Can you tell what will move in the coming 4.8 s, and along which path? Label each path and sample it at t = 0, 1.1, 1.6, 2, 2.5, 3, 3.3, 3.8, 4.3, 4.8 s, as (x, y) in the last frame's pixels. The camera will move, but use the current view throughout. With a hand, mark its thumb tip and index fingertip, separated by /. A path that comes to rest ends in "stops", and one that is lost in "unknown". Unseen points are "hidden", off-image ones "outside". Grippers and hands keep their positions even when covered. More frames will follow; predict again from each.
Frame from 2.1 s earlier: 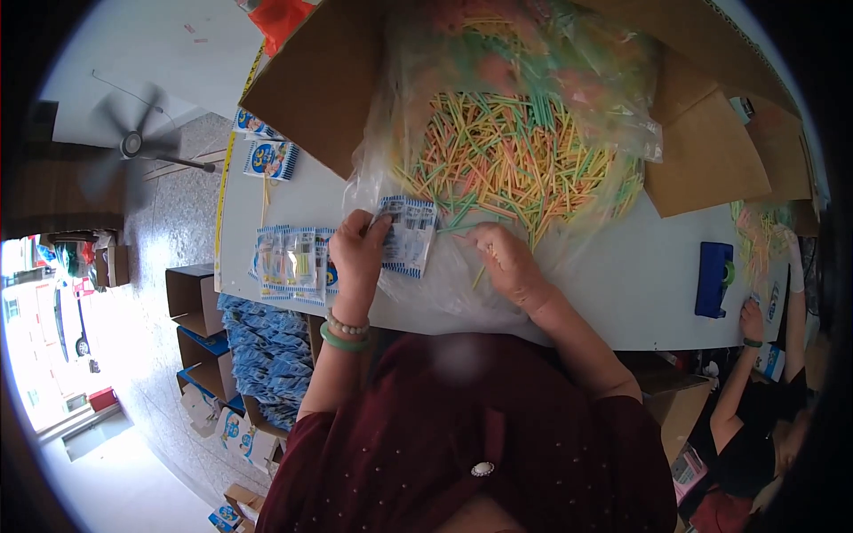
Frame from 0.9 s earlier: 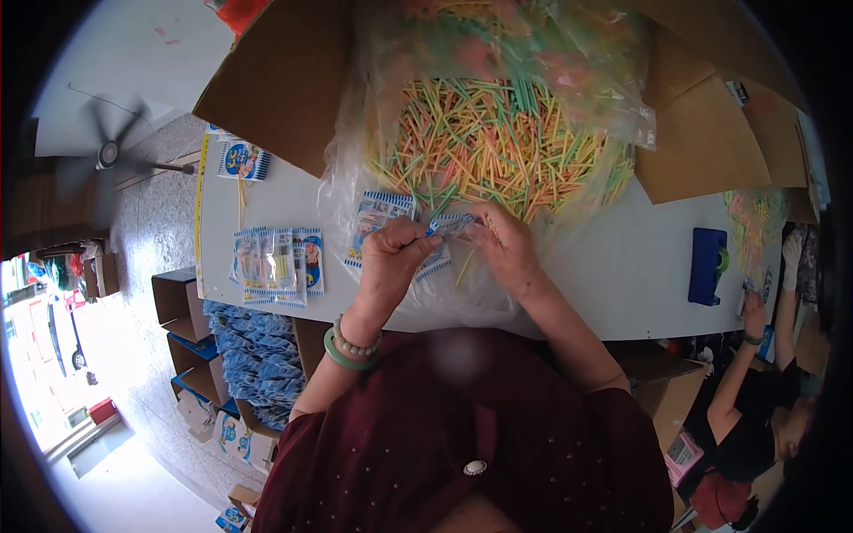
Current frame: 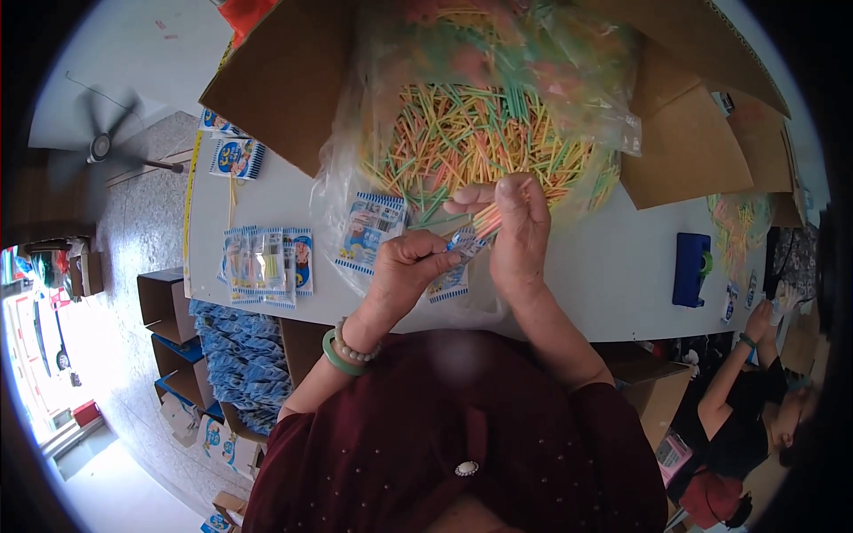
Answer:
blue and clear candy packet: (452, 266) (438, 244) (433, 253) (426, 267) (366, 284) (262, 264) stops
bunch of orange candy sticks: (486, 221) hidden hidden hidden hidden hidden (256, 274) stops
bunch of green candy sticks: hidden hidden hidden hidden hidden hidden hidden (520, 104) (477, 129) (512, 119)
left hand: (455, 259)/(448, 260) (432, 239)/(440, 227) (435, 250)/(439, 233) (434, 259)/(432, 259) (348, 263)/(352, 268) (290, 239)/(279, 219) (414, 266)/(425, 246) (409, 262)/(414, 243) (421, 264)/(425, 249) (418, 263)/(421, 250)
right hand: (508, 180)/(492, 189) (469, 244)/(457, 224) (462, 251)/(460, 244) (437, 275)/(431, 255) (389, 300)/(390, 282) (540, 171)/(529, 156) (525, 110)/(514, 90) (524, 113)/(520, 98) (486, 137)/(496, 131) (500, 138)/(506, 130)

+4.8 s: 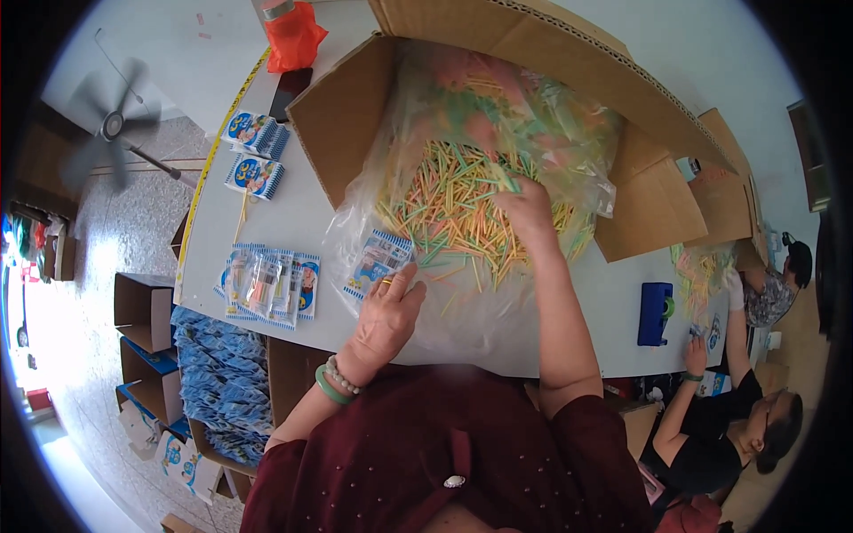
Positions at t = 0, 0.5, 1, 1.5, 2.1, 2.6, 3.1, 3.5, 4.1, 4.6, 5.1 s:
blue and clear candy packet: (378, 264) (378, 264) (378, 264) (378, 264) (378, 264) (378, 264) (379, 269) (420, 272) (430, 286) (434, 285) (449, 295)
bunch of green candy sticks: (505, 180) (482, 255) (479, 248) (477, 247) hidden hidden hidden hidden hidden (498, 271) (485, 259)
left hand: (413, 299)/(419, 287) (449, 257)/(447, 213) (437, 255)/(440, 248) (442, 275)/(452, 248) (449, 286)/(456, 254) (389, 266)/(369, 240) (355, 256)/(349, 258) (412, 274)/(404, 282) (426, 291)/(409, 292) (424, 291)/(417, 290) (446, 298)/(437, 297)
right hand: (494, 195)/(498, 189) (467, 260)/(464, 249) (461, 249)/(459, 248) (460, 245)/(460, 241) (431, 284)/(431, 267) (437, 284)/(437, 274) (444, 268)/(441, 254) (434, 274)/(432, 256) (437, 291)/(432, 281) (506, 228)/(487, 224) (519, 217)/(496, 214)

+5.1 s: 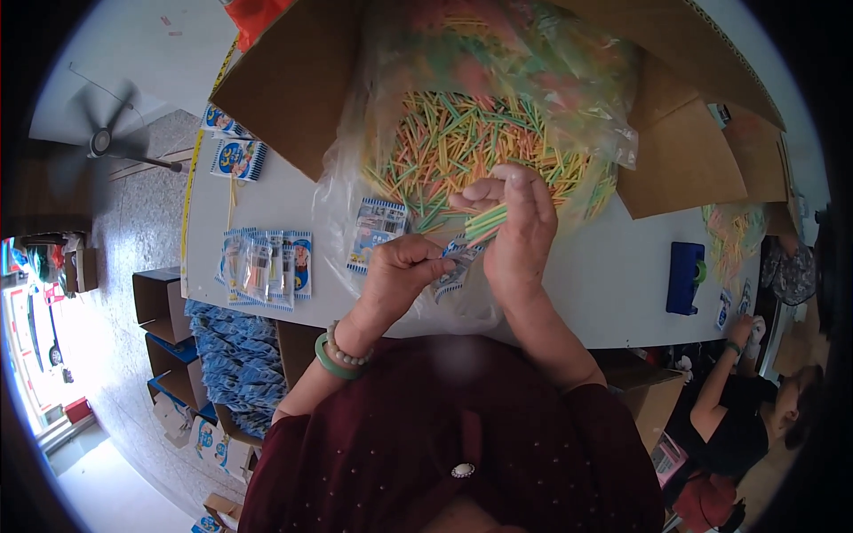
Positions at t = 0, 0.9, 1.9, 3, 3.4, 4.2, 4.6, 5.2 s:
blue and clear candy packet: (452, 264) (441, 249) (451, 252) (439, 245) (444, 245) (333, 281) (255, 268) (261, 265)
bunch of green candy sticks: (486, 224) (478, 224) (470, 243) hidden hidden hidden hidden (260, 273)
left hand: (449, 267)/(439, 266) (434, 252)/(428, 262) (446, 257)/(441, 267) (418, 249)/(427, 235) (437, 265)/(436, 245) (343, 284)/(350, 270) (252, 255)/(235, 227) (425, 275)/(438, 255)
right hand: (524, 173)/(497, 169) (506, 170)/(487, 162) (507, 218)/(497, 198) (464, 252)/(457, 234) (459, 255)/(455, 246) (415, 291)/(412, 279) (517, 214)/(514, 208) (562, 149)/(556, 129)

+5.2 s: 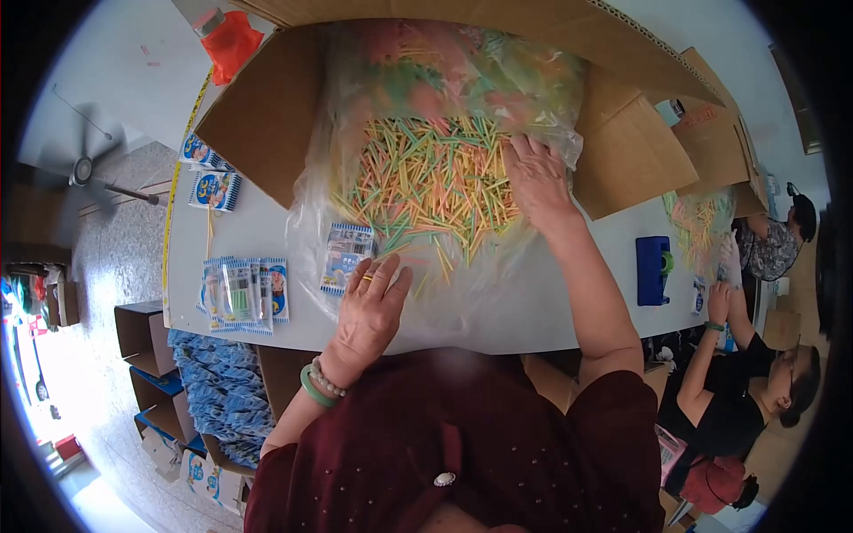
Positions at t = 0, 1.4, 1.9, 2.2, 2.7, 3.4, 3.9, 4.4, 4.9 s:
blue and clear candy packet: (346, 259) (346, 259) (348, 261) (347, 262) (338, 266) (380, 284) (385, 284) (403, 285) (409, 285)
bunch of yellow and orange candy sticks: hidden (417, 281) (421, 273) (424, 261) (420, 263) (414, 266) (412, 256) (409, 243) (409, 258)
left hand: (394, 293)/(405, 272) (366, 269)/(349, 246) (337, 253)/(321, 263) (331, 257)/(319, 265) (310, 254)/(309, 245) (384, 273)/(364, 283) (377, 281)/(371, 282) (399, 285)/(387, 291) (404, 282)/(399, 282)
right hand: (516, 162)/(510, 144) (404, 282)/(403, 270) (410, 270)/(414, 266) (410, 268)/(409, 258) (369, 283)/(359, 265) (397, 266)/(393, 250) (410, 264)/(412, 261) (433, 207)/(422, 210) (417, 240)/(412, 246)

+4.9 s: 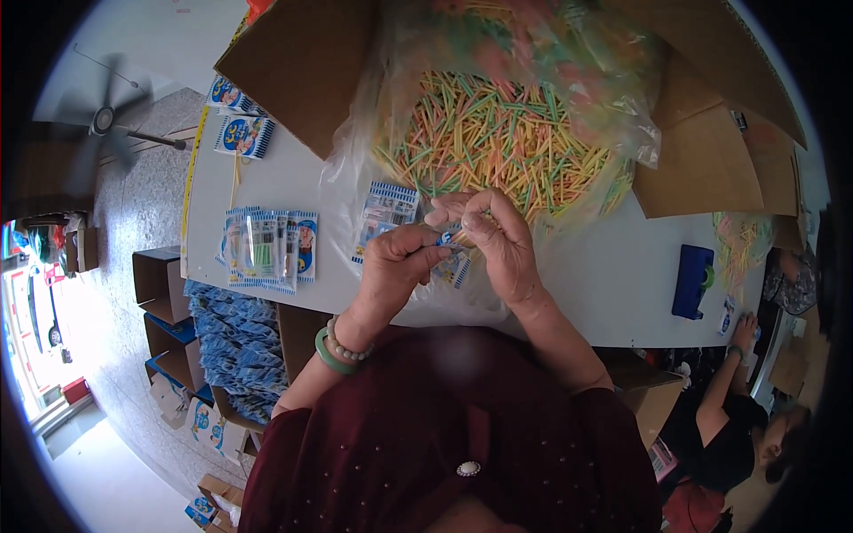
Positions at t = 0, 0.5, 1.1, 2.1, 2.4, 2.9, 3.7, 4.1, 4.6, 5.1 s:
blue and clear candy packet: (452, 257) (433, 239) (450, 243) (272, 244) (279, 242) stops
bunch of yellow and orange candy sticks: (462, 233) (450, 235) hidden hidden (278, 248) stops
blue and clear candy packet: (386, 219) (386, 219) (386, 219) (386, 219) (386, 219) (386, 219) (386, 219) (386, 219) (384, 223) (367, 220)
bunch of yellow and pink candy sticks: hidden hidden hidden hidden hidden hidden hidden (458, 246) (491, 225) (510, 227)
left hand: (447, 253)/(441, 253) (427, 237)/(438, 220) (437, 251)/(440, 237) (293, 221)/(280, 198) (410, 247)/(416, 234) (421, 251)/(426, 240) (464, 259)/(471, 216) (395, 222)/(372, 202) (377, 211)/(357, 221) (349, 211)/(348, 200)
right hand: (472, 212)/(464, 218) (454, 256)/(449, 213) (451, 256)/(447, 239) (560, 191)/(558, 179) (586, 173)/(578, 153) (575, 141)/(577, 128) (444, 244)/(440, 230) (444, 254)/(445, 242) (478, 231)/(502, 217) (496, 228)/(515, 221)

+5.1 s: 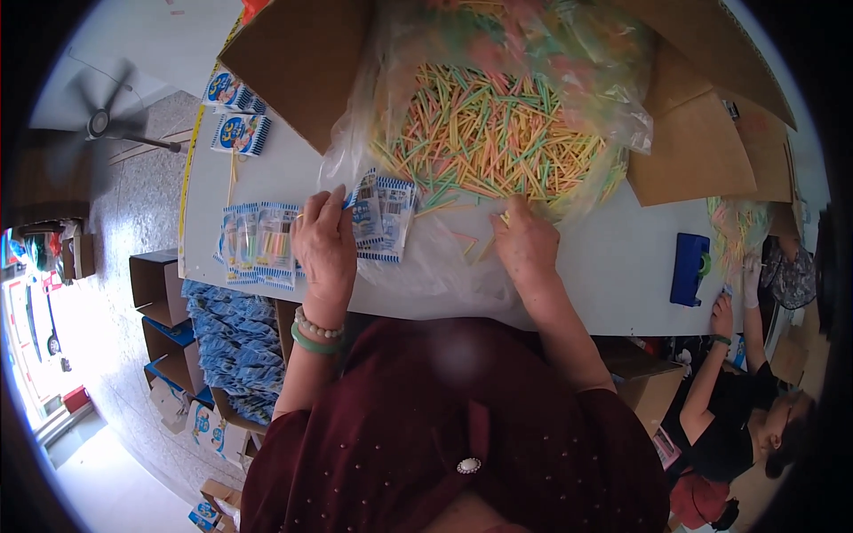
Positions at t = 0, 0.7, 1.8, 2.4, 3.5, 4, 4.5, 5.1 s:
blue and clear candy packet: (364, 213) (432, 314) (455, 289) (428, 300) (459, 273) (421, 279) (440, 283) (454, 305)
bunch of yellow and pink candy sticks: (505, 219) (448, 265) hidden (458, 235) hidden (480, 251) (514, 260) (473, 283)
left hand: (345, 206)/(344, 195) (433, 299)/(428, 293) (447, 267)/(448, 234) (422, 275)/(423, 266) (448, 263)/(446, 253) (407, 250)/(419, 235) (437, 262)/(432, 266) (460, 286)/(440, 294)
right hand: (491, 219)/(510, 213) (459, 261)/(460, 251) (434, 269)/(441, 261) (454, 240)/(455, 222) (447, 255)/(441, 245) (468, 252)/(471, 241) (511, 251)/(508, 249) (481, 275)/(480, 263)

